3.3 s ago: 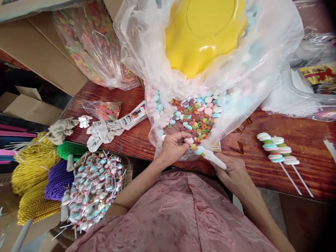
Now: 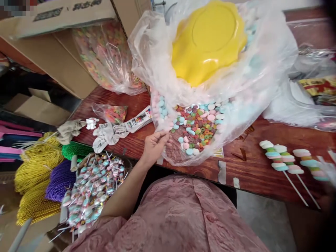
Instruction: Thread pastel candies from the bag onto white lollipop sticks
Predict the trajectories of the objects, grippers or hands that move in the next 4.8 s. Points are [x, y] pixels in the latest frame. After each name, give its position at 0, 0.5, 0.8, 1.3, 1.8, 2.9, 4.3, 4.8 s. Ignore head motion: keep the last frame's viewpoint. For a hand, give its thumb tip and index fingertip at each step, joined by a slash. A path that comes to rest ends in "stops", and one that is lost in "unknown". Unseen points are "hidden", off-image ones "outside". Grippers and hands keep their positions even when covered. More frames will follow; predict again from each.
bundle of white lollipop sticks: hidden [309, 186] [308, 178] [307, 165] [222, 158] [211, 159] [227, 163] [256, 152]
pastel candy skewer: hidden hidden hidden hidden hidden [199, 146] [200, 150] [229, 148]
left hand: [174, 137]/[174, 138] [179, 141]/[182, 142] [187, 140]/[188, 142] [188, 142]/[187, 136] [208, 148]/[206, 138] [201, 149]/[196, 136] [195, 142]/[195, 138] [188, 145]/[191, 145]

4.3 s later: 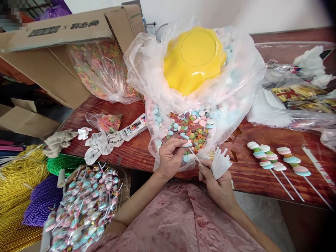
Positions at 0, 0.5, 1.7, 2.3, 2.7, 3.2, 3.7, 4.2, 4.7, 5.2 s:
bundle of white lollipop sticks: [219, 165] [243, 153] [227, 169] [234, 171] [225, 171] [208, 162] [207, 158] [204, 159] [211, 155] [219, 159]
pastel candy skewer: [194, 154] [220, 150] [212, 163] [217, 163] [211, 163] [198, 157] [198, 154] [195, 153] [197, 152] [208, 152]
left hand: [189, 147]/[189, 143] [183, 150]/[185, 150] [191, 163]/[193, 160] [179, 157]/[183, 152] [184, 152]/[189, 153] [186, 147]/[185, 141] [191, 148]/[187, 145] [192, 149]/[190, 148] [193, 150]/[194, 146] [180, 160]/[178, 154]
right hand: [200, 165]/[196, 164] [215, 154]/[215, 160] [211, 172]/[218, 184] [213, 167]/[214, 180] [208, 168]/[211, 180] [201, 165]/[207, 177] [202, 162]/[207, 173] [204, 164]/[205, 173] [196, 158]/[200, 172] [205, 161]/[205, 169]

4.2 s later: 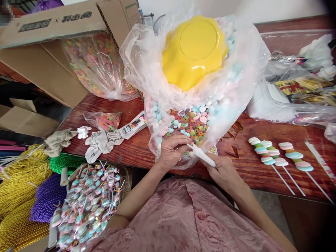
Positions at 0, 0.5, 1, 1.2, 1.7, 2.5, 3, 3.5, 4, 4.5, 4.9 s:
bundle of white lollipop sticks: [204, 156] [212, 152] [220, 156] [215, 162] [246, 173] [203, 163] [201, 162] [203, 163] [215, 166] [218, 167] [211, 165]
pastel candy skewer: [196, 150] [198, 150] [208, 149] [205, 156] [229, 161] [193, 156] [189, 154] [188, 157] [189, 156] [192, 154] [193, 152]
pink and blue candy: hidden hidden hidden hidden hidden [178, 148] [180, 148] [175, 145] [178, 147] [182, 144] [185, 144]
left hand: [193, 147]/[191, 145] [193, 147]/[194, 143] [180, 157]/[179, 151] [180, 160]/[180, 157] [176, 156]/[176, 155] [182, 156]/[178, 144] [184, 153]/[184, 145] [181, 151]/[178, 141] [183, 151]/[180, 145] [186, 148]/[184, 145] [181, 149]/[182, 139]
right hand: [205, 161]/[206, 169] [197, 155]/[200, 169] [205, 158]/[206, 166] [206, 164]/[204, 171] [213, 164]/[207, 164] [198, 165]/[199, 175] [196, 165]/[198, 175] [194, 166]/[192, 172] [195, 166]/[190, 160] [196, 165]/[192, 158] [197, 163]/[190, 162]

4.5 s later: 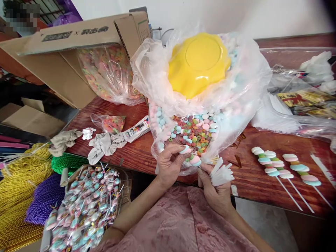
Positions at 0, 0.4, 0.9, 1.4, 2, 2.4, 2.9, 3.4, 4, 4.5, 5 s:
bundle of white lollipop sticks: [220, 175] [214, 172] [218, 180] [219, 181] [237, 163] [231, 172] [222, 174] [208, 170] [204, 171] [205, 170] [223, 171]
pastel candy skewer: [195, 160] [196, 159] [197, 165] [200, 171] [222, 158] [218, 163] [212, 166] [199, 163] [196, 161] [199, 161] [204, 162]
pink and blue candy: [185, 150] [188, 150] [190, 157] [198, 169] [217, 151] [211, 157] [206, 161] [195, 160] [195, 157] [197, 157] [199, 156]
left hand: [189, 154]/[187, 150] [184, 155]/[185, 144] [184, 151]/[194, 151] [201, 169]/[209, 168] [183, 146]/[183, 148] [170, 143]/[172, 143] [174, 147]/[176, 148] [186, 153]/[182, 149] [187, 158]/[185, 145] [198, 161]/[196, 159] [193, 152]/[193, 151]
right hand: [198, 172]/[194, 165] [199, 169]/[192, 168] [201, 175]/[198, 181] [203, 177]/[199, 182] [222, 167]/[224, 179] [221, 173]/[223, 185] [219, 175]/[216, 183] [208, 174]/[204, 180] [206, 174]/[204, 181] [205, 172]/[202, 180] [213, 173]/[215, 181]

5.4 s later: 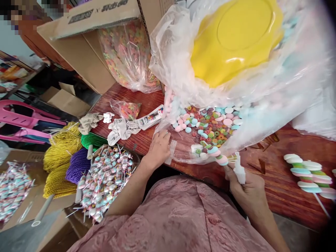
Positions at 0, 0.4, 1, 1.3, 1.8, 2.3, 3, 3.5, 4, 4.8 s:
bundle of white lollipop sticks: [239, 170] [240, 174] [249, 180] [247, 182] [240, 180] [243, 177] [235, 183] [231, 182] [224, 171] [225, 172]
pastel candy skewer: [220, 158] [221, 160] [227, 163] [226, 165] [223, 165] [221, 162] [219, 167] [216, 167] [210, 158] [222, 155]
pink and blue candy: [214, 151] [214, 152] [219, 154] [218, 156] [215, 157] [215, 155] [211, 159] [209, 156] [205, 149] [210, 152]
white and blue candy: hidden hidden [196, 148] [197, 149] [198, 148] [199, 147] [199, 144] [201, 144] [198, 138] [209, 144]
left hand: [166, 144]/[171, 138] [181, 149]/[191, 144] [189, 156]/[193, 155] [192, 152]/[195, 154] [198, 157]/[202, 155] [201, 152]/[200, 145] [202, 149]/[198, 143] [202, 148]/[203, 147] [200, 142]/[199, 135] [206, 140]/[210, 137]
right hand: [228, 171]/[224, 174] [228, 174]/[223, 175] [233, 177]/[228, 180] [233, 178]/[225, 176] [230, 177]/[225, 182] [230, 177]/[225, 182] [231, 182]/[228, 191] [231, 183]/[221, 185] [218, 171]/[216, 180] [228, 178]/[217, 174]

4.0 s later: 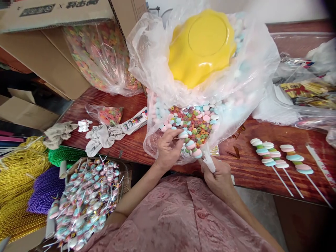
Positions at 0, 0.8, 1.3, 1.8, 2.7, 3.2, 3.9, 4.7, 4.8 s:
bundle of white lollipop sticks: [208, 162] [210, 163] [240, 168] [277, 174] [290, 163] [263, 148] [226, 150] [212, 160] [207, 162]
pastel candy skewer: [196, 152] [206, 147] [249, 156] [294, 165] stops
pink and blue candy: [191, 145] [195, 148] [235, 152] [287, 157] stops
white and blue candy: [183, 135] [194, 139] [237, 143] [280, 147] stops
round white candy: hidden hidden hidden hidden [192, 146] [195, 152] [180, 132] [185, 141] [186, 143]
left hand: [185, 139]/[184, 132] [191, 136]/[194, 133] [172, 133]/[172, 131] [193, 155]/[196, 156] [188, 154]/[191, 151] [194, 154]/[196, 154] [186, 137]/[182, 133] [192, 144]/[184, 143] [191, 144]/[187, 147]
right hand: [204, 163]/[203, 172] [212, 168]/[204, 166] unknown

